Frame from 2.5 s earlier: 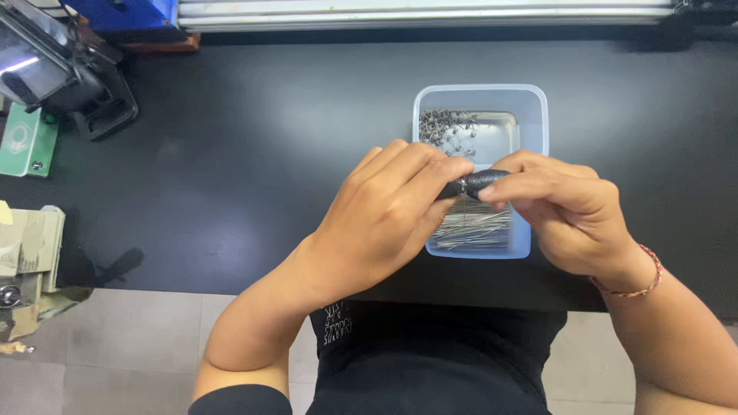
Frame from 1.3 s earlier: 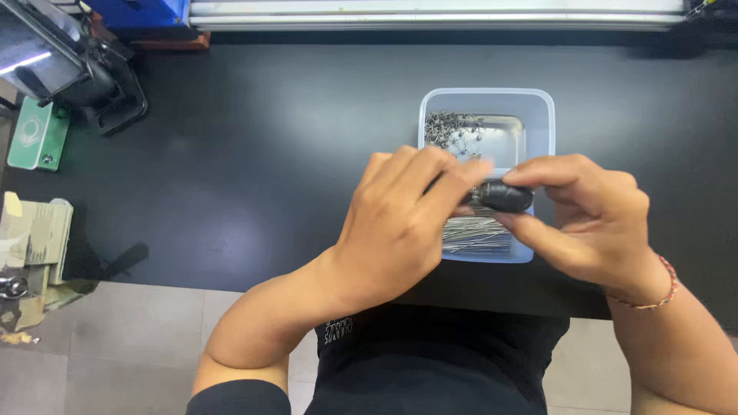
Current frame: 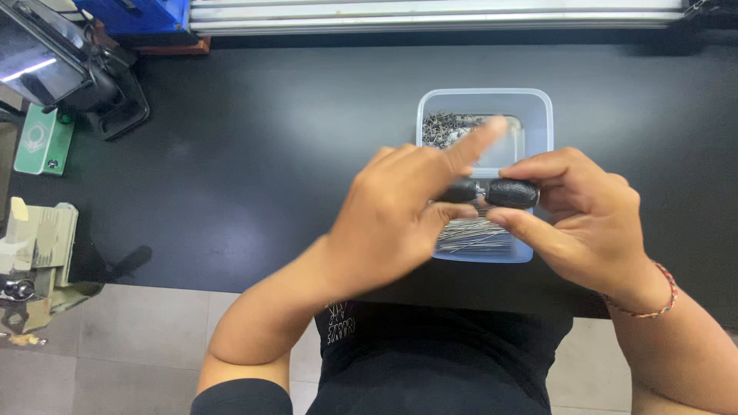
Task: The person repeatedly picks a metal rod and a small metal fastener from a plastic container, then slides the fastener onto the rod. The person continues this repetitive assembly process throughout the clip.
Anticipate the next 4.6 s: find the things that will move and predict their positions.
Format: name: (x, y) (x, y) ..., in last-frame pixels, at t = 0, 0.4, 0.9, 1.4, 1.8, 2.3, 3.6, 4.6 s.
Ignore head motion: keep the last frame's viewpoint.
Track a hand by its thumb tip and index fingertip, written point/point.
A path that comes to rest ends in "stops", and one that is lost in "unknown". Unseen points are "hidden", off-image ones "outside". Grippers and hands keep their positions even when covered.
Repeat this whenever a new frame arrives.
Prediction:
black-handled tool with thin metal shaft: (457, 190) (448, 191) (450, 187) (421, 157) (430, 175) (455, 224) (450, 193) (463, 196)
black oval-handled winding tool: (512, 194) (518, 200) hidden hidden hidden hidden (486, 194) (507, 197)
thin metal rod: hidden hidden hidden hidden hidden (487, 219) (463, 191) (475, 197)
left hand: (472, 204)/(490, 133) (467, 217)/(482, 138) (465, 206)/(479, 145) (428, 169)/(443, 118) (445, 195)/(460, 138) (467, 253)/(479, 222) (439, 197)/(461, 179) (444, 187)/(484, 147)
right hand: (494, 214)/(510, 174) (500, 194)/(488, 183) (499, 187)/(492, 180) (491, 222)/(508, 238) (489, 217)/(508, 231) (505, 198)/(497, 213) (491, 213)/(495, 195) (495, 212)/(513, 178)

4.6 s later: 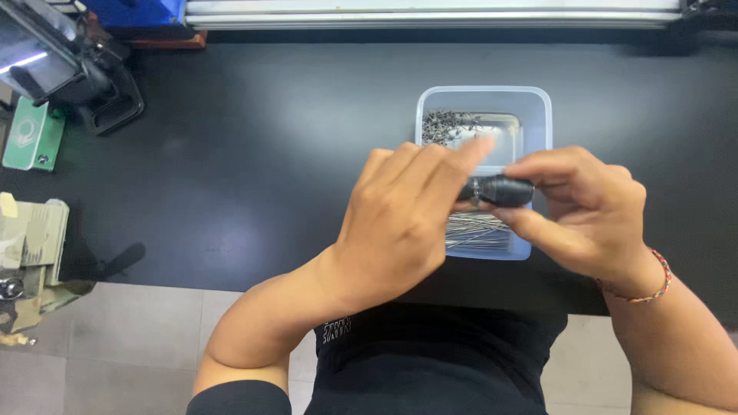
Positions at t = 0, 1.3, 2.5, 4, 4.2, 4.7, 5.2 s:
black-handled tool with thin metal shaft: (464, 190) (446, 186) (436, 170) (447, 180) stops
black oval-handled winding tool: (506, 191) (510, 195) hidden (526, 200) (508, 179) (490, 183) (510, 188)
thin metal rod: (475, 191) (480, 211) hidden hidden hidden hidden hidden
thin metal rod: hidden hidden hidden hidden (457, 172) (466, 185) (478, 224)
left hand: (444, 181)/(485, 141) (438, 183)/(496, 176) (430, 180)/(463, 136) (439, 183)/(457, 167) (446, 182)/(457, 168) (457, 185)/(465, 170) (455, 174)/(499, 169)
right hand: (494, 207)/(513, 172) (530, 153)/(517, 247) (495, 226)/(509, 238) (521, 212)/(523, 205) (517, 195)/(517, 162) (514, 191)/(491, 200) (529, 151)/(519, 244)

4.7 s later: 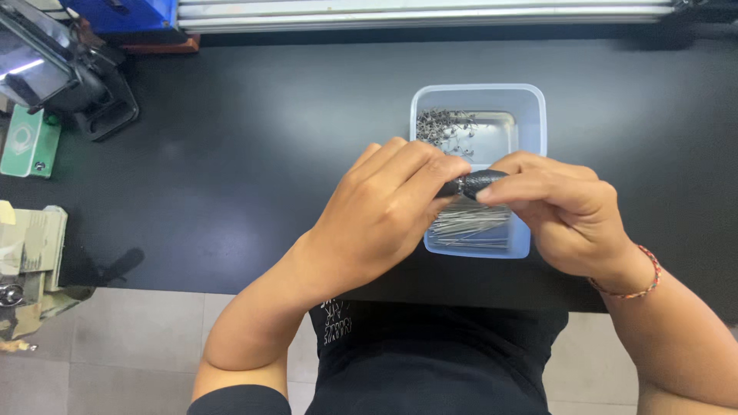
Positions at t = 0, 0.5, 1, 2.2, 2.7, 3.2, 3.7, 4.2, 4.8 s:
black-handled tool with thin metal shaft: (447, 188) (444, 184) (444, 186) (436, 182) (449, 178) (435, 142) (433, 206) (450, 203) (457, 208)
black oval-handled winding tool: (484, 184) (505, 189) (509, 193) (499, 192) (524, 182) hidden hidden hidden hidden
thin metal rod: (460, 187) (473, 225) (479, 224) hidden (480, 181) hidden hidden hidden hidden
thin metal rod: hidden hidden hidden hidden hidden hidden (494, 205) (501, 185) (491, 208)
left hand: (452, 187)/(459, 171) (448, 176)/(491, 170) (437, 183)/(493, 175) (433, 182)/(478, 172) (465, 205)/(492, 105) (443, 157)/(465, 114) (452, 223)/(461, 203) (472, 230)/(481, 201) (481, 230)/(499, 206)
right hand: (509, 192)/(485, 202) (523, 152)/(515, 245) (521, 154)/(523, 243) (534, 169)/(493, 178) (505, 197)/(519, 172) (511, 221)/(503, 231) (512, 198)/(509, 212) (514, 198)/(494, 206) (512, 182)/(503, 187)

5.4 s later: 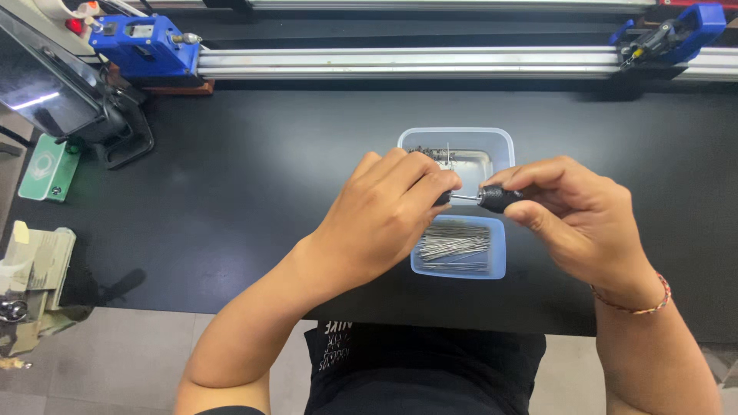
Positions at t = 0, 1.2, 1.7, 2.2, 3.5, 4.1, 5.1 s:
black-handled tool with thin metal shaft: (443, 197) (448, 201) (434, 198) (433, 199) (442, 208) (381, 159) (432, 232)
black oval-handled winding tool: (499, 198) (485, 196) (493, 208) (491, 209) (478, 210) hidden (524, 235)
thin metal rod: (447, 161) (460, 205) (465, 241) (462, 234) (452, 208) hidden hidden
left hand: (440, 195)/(449, 188) (442, 205)/(459, 188) (438, 195)/(477, 189) (427, 196)/(475, 191) (438, 200)/(456, 185) (365, 160)/(403, 164) (445, 260)/(460, 230)
right hand: (511, 209)/(512, 192) (505, 215)/(478, 211) (510, 173)/(489, 254) (504, 174)/(506, 254) (464, 226)/(479, 194) (440, 240)/(449, 231) (475, 219)/(472, 227)

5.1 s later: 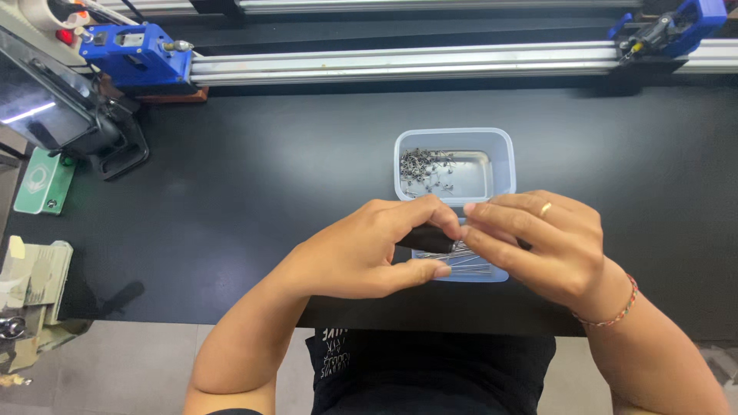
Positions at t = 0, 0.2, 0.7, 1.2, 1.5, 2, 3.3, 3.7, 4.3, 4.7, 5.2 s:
black-handled tool with thin metal shaft: (429, 240) (432, 242) (426, 206) (429, 208) (429, 213) (418, 209) (411, 207) (416, 211) (416, 215) (426, 214) (401, 175)
black oval-handled winding tool: (522, 242) (515, 237) (499, 227) (464, 207) (462, 211) (478, 216) (473, 215) (474, 220) (505, 215) (499, 220) hidden
thin metal rod: (458, 242) (453, 254) (433, 169) (440, 205) (441, 213) hidden (443, 218) (442, 217) (440, 214) (451, 215) hidden
left hand: (443, 269)/(457, 238) (445, 278)/(464, 241) (428, 212)/(436, 197) (430, 210)/(439, 195) (435, 220)/(442, 197) (417, 204)/(457, 200) (429, 205)/(449, 198) (408, 210)/(453, 204) (436, 240)/(437, 157) (441, 232)/(447, 178) (384, 169)/(406, 152)
right hand: (472, 226)/(469, 234) (471, 233)/(475, 235) (502, 239)/(493, 233) (480, 218)/(472, 204) (491, 216)/(465, 223) (484, 187)/(518, 262) (474, 234)/(483, 200) (495, 195)/(479, 222) (487, 225)/(516, 211) (467, 220)/(457, 215) (458, 221)/(461, 229)

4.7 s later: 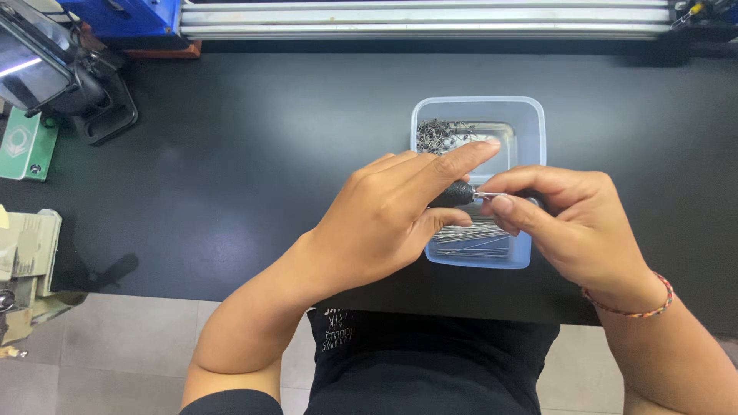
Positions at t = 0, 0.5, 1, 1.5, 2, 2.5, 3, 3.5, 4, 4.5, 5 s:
black-handled tool with thin metal shaft: (453, 194) (426, 147) (437, 187) (459, 229) (460, 226) (449, 190) (449, 185) (456, 196) (451, 198) (474, 205) (468, 205)
black oval-handled winding tool: (533, 202) hidden hidden hidden hidden (515, 193) (512, 186) (496, 196) (520, 204) (511, 205) (508, 204)
thin metal rod: hidden hidden hidden (492, 232) (487, 234) (463, 142) (455, 144) (468, 197) (475, 201) stops
left hand: (467, 214)/(485, 153) (406, 139)/(433, 120) (430, 199)/(460, 171) (482, 254)/(490, 225) (478, 253)/(495, 226) (446, 199)/(465, 173) (442, 184)/(457, 170) (451, 202)/(468, 179) (457, 188)/(507, 182) (449, 189)/(504, 166) (464, 189)/(504, 159)
right hand: (495, 201)/(484, 195) (487, 202)/(490, 211) (495, 221)/(499, 217) (516, 221)/(502, 221) (504, 221)/(492, 224) (509, 213)/(515, 177) (519, 205)/(529, 180) (518, 213)/(508, 193) (540, 167)/(532, 263) (534, 167)/(524, 256) (535, 173)/(525, 255)

